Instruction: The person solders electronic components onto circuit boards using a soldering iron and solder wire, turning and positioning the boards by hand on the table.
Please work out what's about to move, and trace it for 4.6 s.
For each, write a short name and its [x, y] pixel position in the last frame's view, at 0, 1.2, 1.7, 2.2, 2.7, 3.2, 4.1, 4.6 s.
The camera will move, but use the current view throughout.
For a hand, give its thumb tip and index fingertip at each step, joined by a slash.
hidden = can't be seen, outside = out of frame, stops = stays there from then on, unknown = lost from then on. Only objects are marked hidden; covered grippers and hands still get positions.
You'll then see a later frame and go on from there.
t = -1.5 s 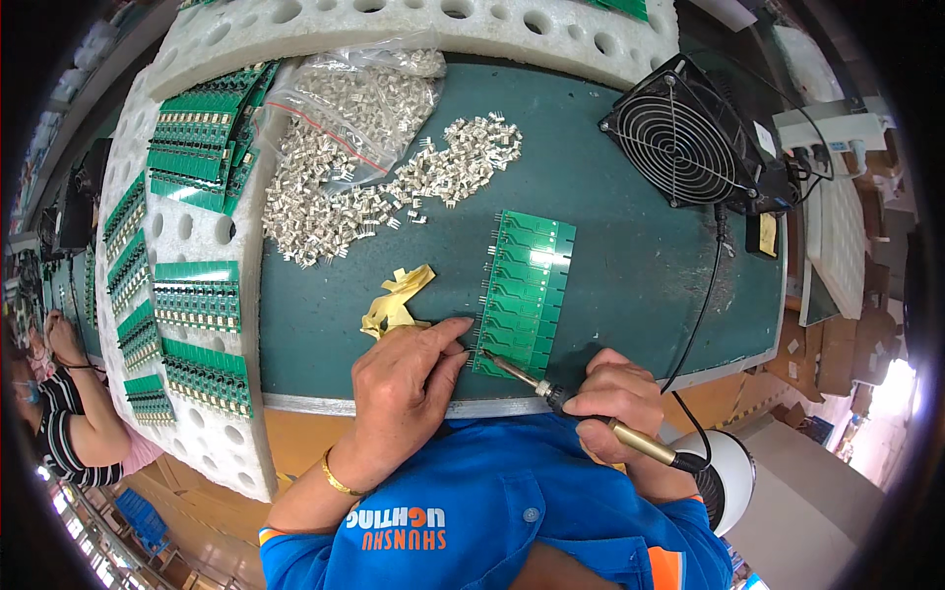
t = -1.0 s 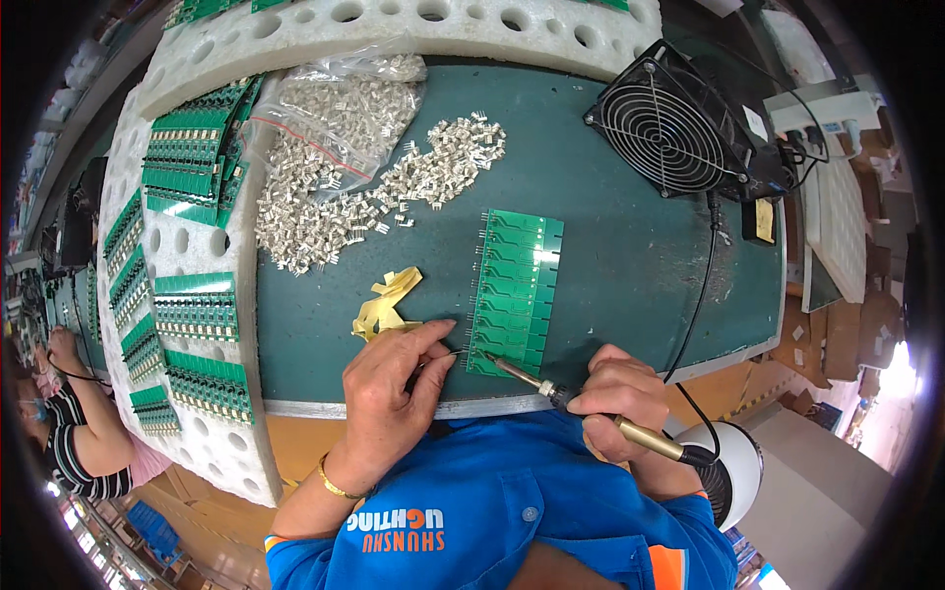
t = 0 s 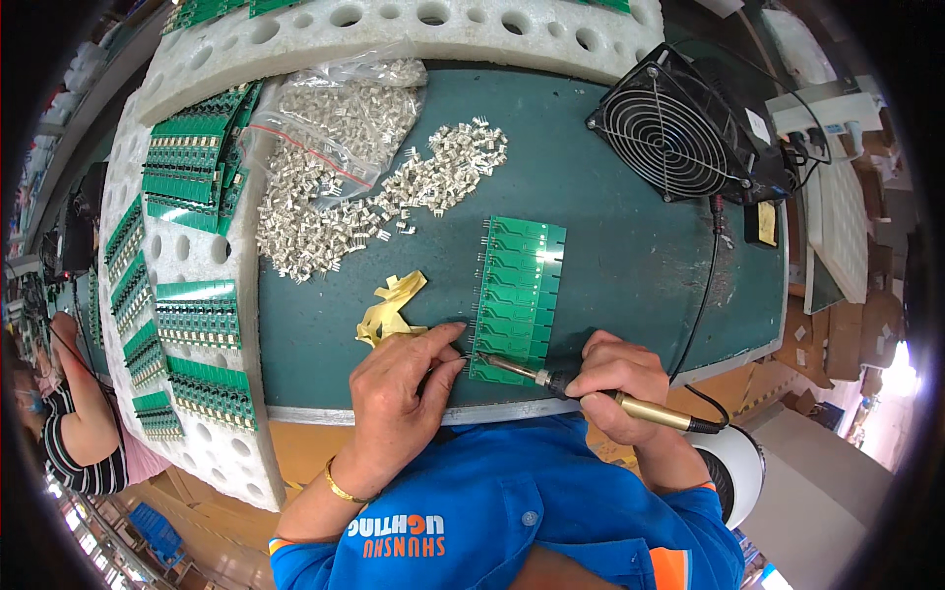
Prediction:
soldering iron with gold handle: [585, 391] [586, 404] [582, 402] [578, 410] [573, 413] [570, 422] [567, 427] [572, 415]
right hand: [572, 398]/[575, 390] [578, 414]/[580, 403] [572, 415]/[574, 402] [568, 417]/[571, 407] [562, 426]/[567, 417] [553, 442]/[560, 423] [549, 441]/[557, 427] [562, 434]/[567, 413]

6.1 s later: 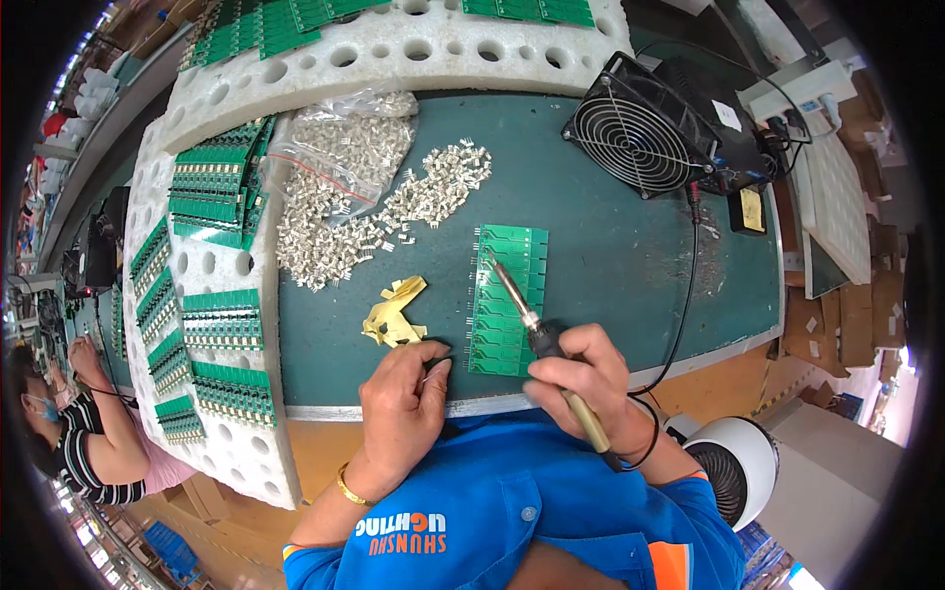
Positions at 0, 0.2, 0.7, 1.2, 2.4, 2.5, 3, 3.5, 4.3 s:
soldering iron with gold handle: [549, 350] [542, 340] [547, 332] [580, 333] [574, 200] [573, 197] [563, 202] [555, 200] [548, 197]
green circuit board panel: [508, 299] [508, 299] [509, 297] [509, 311] [471, 254] [471, 251] [460, 257] stops
left hand: [442, 362]/[439, 351] [449, 365]/[447, 350] [464, 344]/[466, 344] [460, 357]/[464, 355] [344, 363]/[351, 369] [357, 358]/[365, 361] [374, 336]/[382, 329] [374, 318]/[387, 328] [378, 311]/[374, 345]
right hand: [523, 395]/[534, 369] [520, 363]/[524, 347] [523, 359]/[526, 341] [532, 362]/[550, 349] [512, 245]/[546, 209] [511, 242]/[545, 206] [499, 242]/[534, 213] [494, 241]/[524, 214] [492, 237]/[520, 211]

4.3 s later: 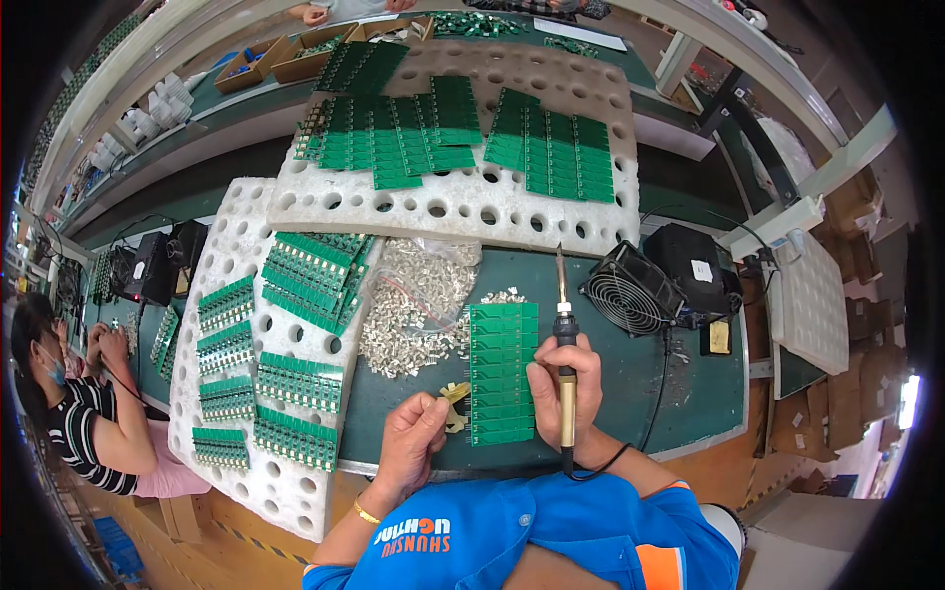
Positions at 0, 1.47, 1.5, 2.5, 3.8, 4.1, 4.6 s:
soldering iron with gold handle: [565, 344] [549, 362] [549, 362] [532, 333] [556, 85] [533, 80] [582, 204]
thin solder wire: hidden [437, 389] [437, 388] [473, 376] hidden hidden hidden
green circuit board panel: [503, 373] [491, 390] [491, 389] [500, 367] [519, 93] [494, 98] [484, 110]
left hand: [442, 400]/[434, 422] [455, 392]/[460, 375] [455, 391]/[460, 376] [493, 387]/[489, 368] [272, 486]/[277, 485] [290, 482]/[287, 474] [285, 454]/[263, 440]
right hand: [529, 364]/[549, 351] [514, 381]/[531, 372] [514, 381]/[531, 372] [510, 357]/[523, 327] [544, 85]/[546, 66] [528, 72]/[529, 62] [553, 197]/[555, 186]

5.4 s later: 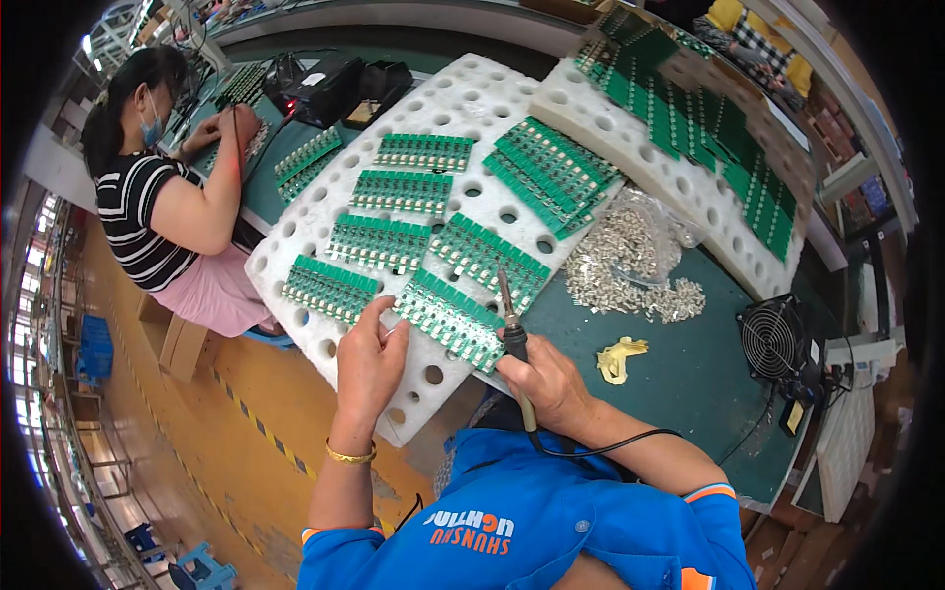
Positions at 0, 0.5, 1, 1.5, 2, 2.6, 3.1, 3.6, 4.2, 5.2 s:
soldering iron with gold handle: [517, 354] [549, 359] [716, 419] [750, 424] [718, 374] [706, 358] [703, 349] [702, 350] [705, 352] [727, 397]
thin solder wire: hidden hidden hidden hidden hidden hidden hidden hidden [594, 415] [677, 400]
green circuit board panel: [452, 319] [476, 342] [636, 390] [677, 428] [661, 399] [662, 390] [659, 379] [658, 385] [658, 387] [672, 387]
left hand: [403, 325]/[390, 301] [410, 349]/[410, 330] [537, 390]/[539, 358] [613, 420]/[628, 403] [615, 426]/[615, 419] [622, 424]/[623, 409] [623, 418]/[621, 398] [623, 423]/[624, 413] [603, 421]/[602, 416] [646, 404]/[640, 405]
right hand: [510, 372]/[505, 360] [531, 373]/[526, 367] [691, 419]/[683, 402] [718, 441]/[741, 432] [693, 392]/[712, 377] [688, 372]/[700, 360] [687, 361]/[696, 352] [686, 364]/[696, 353] [688, 366]/[699, 353] [697, 406]/[716, 401]

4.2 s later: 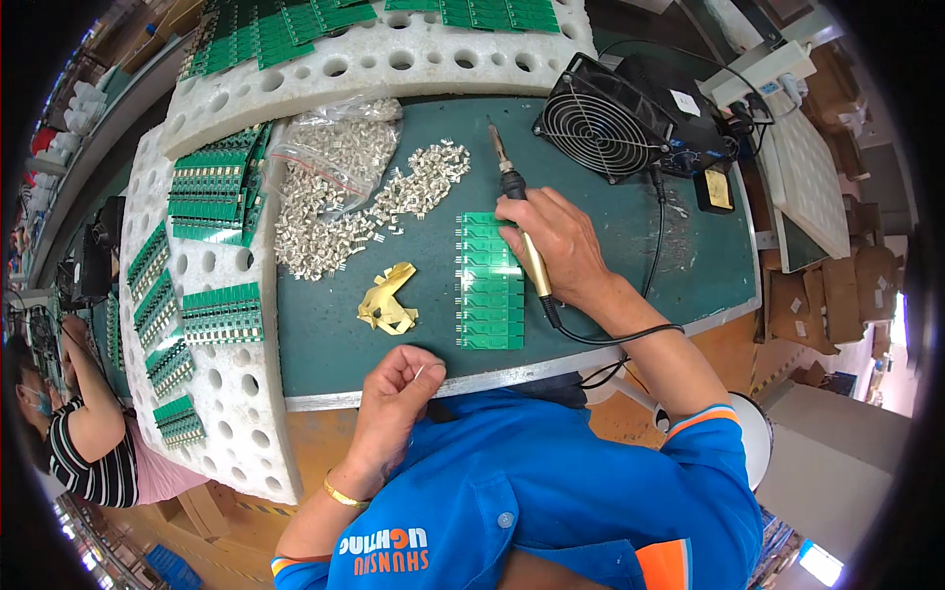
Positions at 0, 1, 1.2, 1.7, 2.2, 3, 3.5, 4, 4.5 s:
soldering iron with gold handle: [518, 204] [558, 256] [558, 240] [552, 277] [541, 277] stops
thin solder wire: [424, 369] [486, 306] [465, 267] [416, 233] [418, 231] [421, 230] [423, 230] stops
left hand: [437, 370]/[438, 362] [455, 333]/[451, 336] [414, 298]/[408, 302] [385, 261]/[379, 258] [380, 264]/[374, 267] [387, 266]/[381, 266] [387, 267]/[382, 266] [395, 278]/[389, 265] [393, 274]/[391, 269]
right hand: [510, 233]/[506, 213] [520, 296]/[536, 279] [526, 277]/[545, 254] [540, 297]/[542, 266] [526, 289]/[529, 267] stops

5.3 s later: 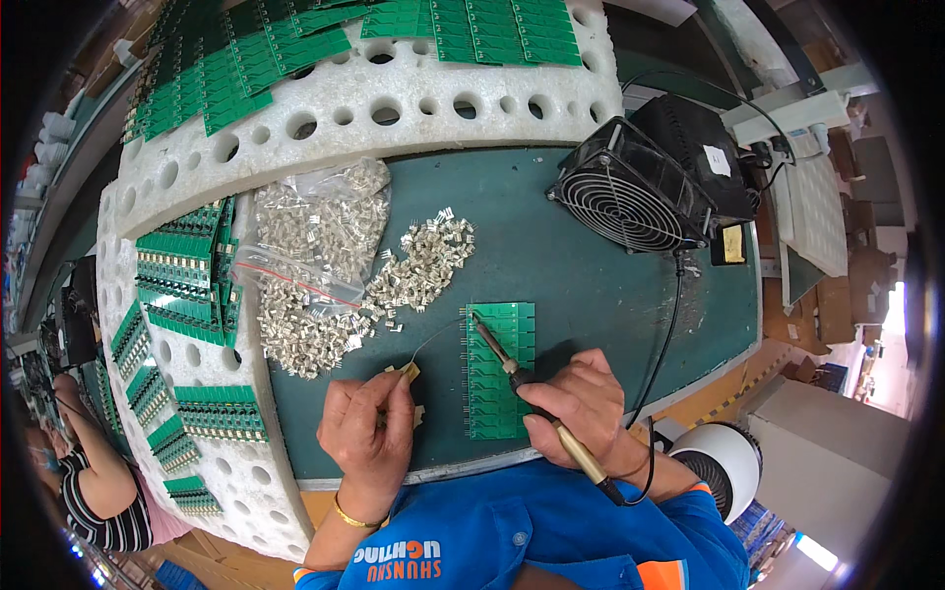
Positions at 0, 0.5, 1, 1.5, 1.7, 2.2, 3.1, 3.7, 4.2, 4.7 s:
soldering iron with gold handle: [534, 398] [535, 400] [538, 403] [538, 404] [539, 402] [537, 402] [529, 410] [528, 415] [528, 416] [535, 420]
thin solder wire: [433, 333] [434, 336] [436, 338] [438, 343] [440, 342] [439, 343] [438, 351] stops
left hand: [398, 379]/[394, 375] [397, 380]/[394, 378] [397, 382]/[394, 380] [401, 387]/[399, 384] [403, 387]/[402, 383] [404, 387]/[404, 383] [411, 394]/[406, 384] [409, 392]/[408, 385] stops
right hand: [524, 412]/[528, 389] [524, 416]/[528, 392] [529, 416]/[529, 396] [530, 416]/[528, 397] [531, 414]/[530, 397] [531, 414]/[530, 396] [524, 423]/[526, 403] [516, 433]/[521, 409] [518, 432]/[522, 411] [529, 431]/[529, 415]

